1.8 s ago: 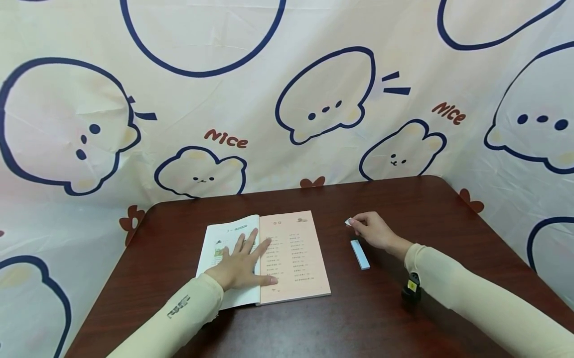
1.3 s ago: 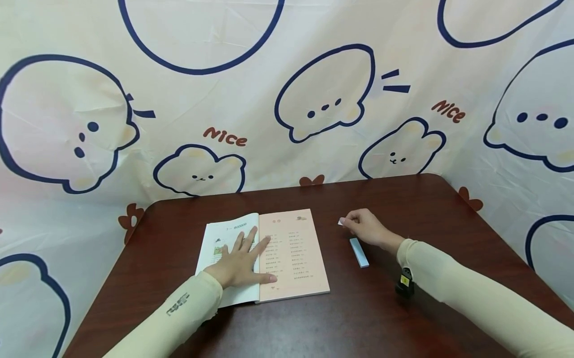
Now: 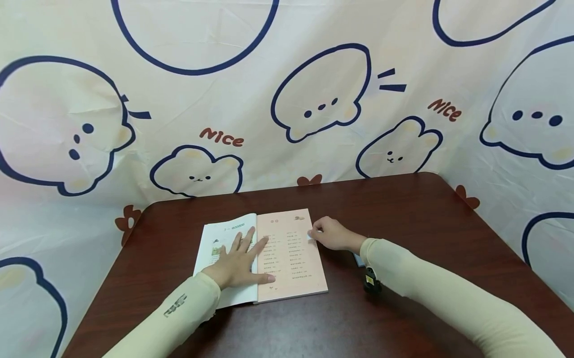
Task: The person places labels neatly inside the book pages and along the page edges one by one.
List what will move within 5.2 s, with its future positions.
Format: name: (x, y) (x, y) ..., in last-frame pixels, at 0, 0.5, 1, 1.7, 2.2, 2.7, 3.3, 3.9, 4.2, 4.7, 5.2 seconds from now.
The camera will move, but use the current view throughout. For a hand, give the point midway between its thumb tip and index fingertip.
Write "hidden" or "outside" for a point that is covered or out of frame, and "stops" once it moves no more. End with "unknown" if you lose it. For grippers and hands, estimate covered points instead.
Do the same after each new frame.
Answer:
light blue sticky label strip: (311, 233) (304, 233) stops
right hand: (307, 238) (299, 236) stops

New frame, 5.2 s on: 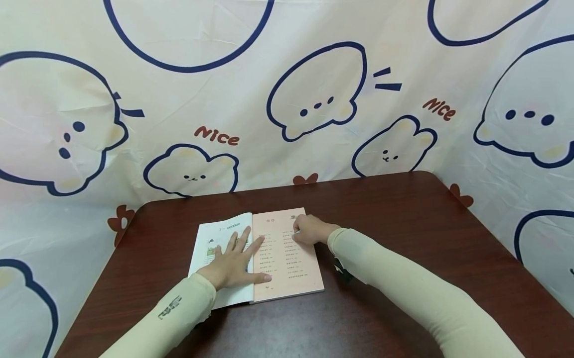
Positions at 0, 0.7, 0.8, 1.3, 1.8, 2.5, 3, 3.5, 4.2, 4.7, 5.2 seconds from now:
right hand: (291, 238) (291, 237) (291, 236) (293, 237) (296, 239) (293, 236) (294, 239) (292, 237) (301, 238) (307, 239) (298, 236)

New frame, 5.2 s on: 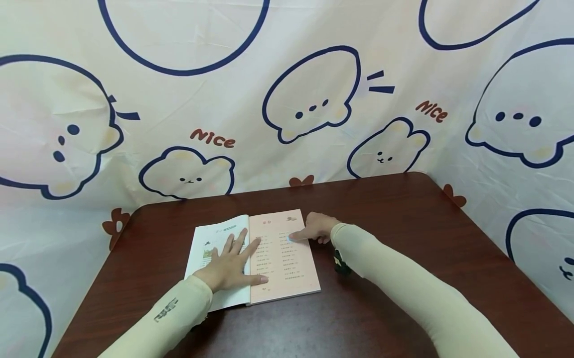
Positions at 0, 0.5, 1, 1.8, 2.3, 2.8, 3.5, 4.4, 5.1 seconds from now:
right hand: (295, 237) (291, 234) (289, 235) (292, 239) (300, 236) (305, 238) (311, 230) (324, 231) (338, 236)

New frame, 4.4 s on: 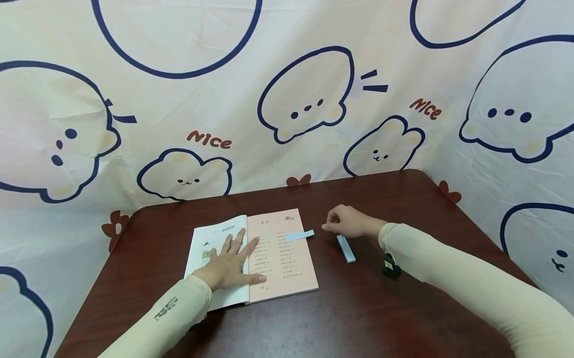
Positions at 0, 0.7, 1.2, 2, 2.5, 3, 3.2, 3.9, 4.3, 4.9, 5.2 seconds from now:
right hand: (321, 230) (334, 234) (339, 238) (338, 244) (340, 248) (339, 246) (338, 244) (335, 239) stops

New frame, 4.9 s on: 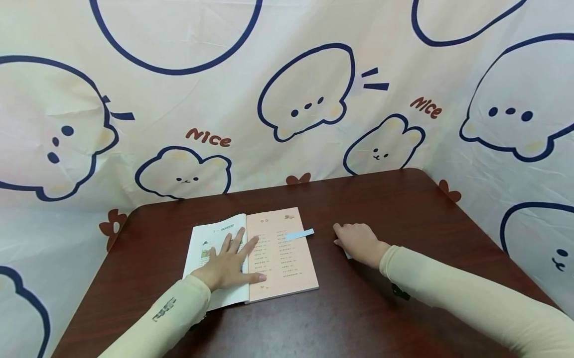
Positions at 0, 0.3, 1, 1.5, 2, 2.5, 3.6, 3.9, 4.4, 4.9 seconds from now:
light blue sticky label strip: hidden (343, 241) (343, 237) (345, 234) (347, 231) (348, 229) (348, 229) (348, 230) (348, 227) (344, 231)
light blue sticky label pad: (347, 255) (347, 255) (347, 255) (347, 255) (346, 247) (345, 246) (351, 247) (345, 248) (343, 243) (339, 250)

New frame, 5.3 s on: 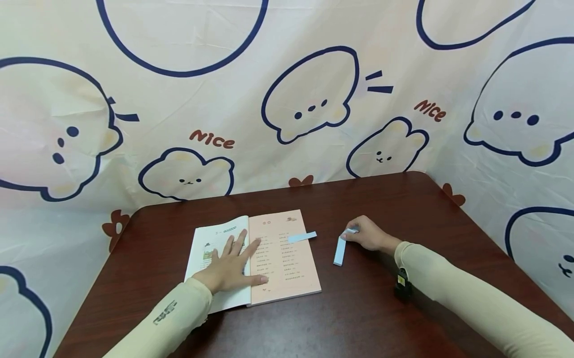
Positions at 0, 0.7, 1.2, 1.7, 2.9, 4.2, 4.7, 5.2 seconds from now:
light blue sticky label strip: (348, 233) (347, 228) (346, 232) (344, 230) (343, 229) (341, 219) (335, 222) (334, 222)
right hand: (338, 238) (336, 234) (335, 238) (333, 234) (332, 237) (338, 218) (331, 226) (326, 227)

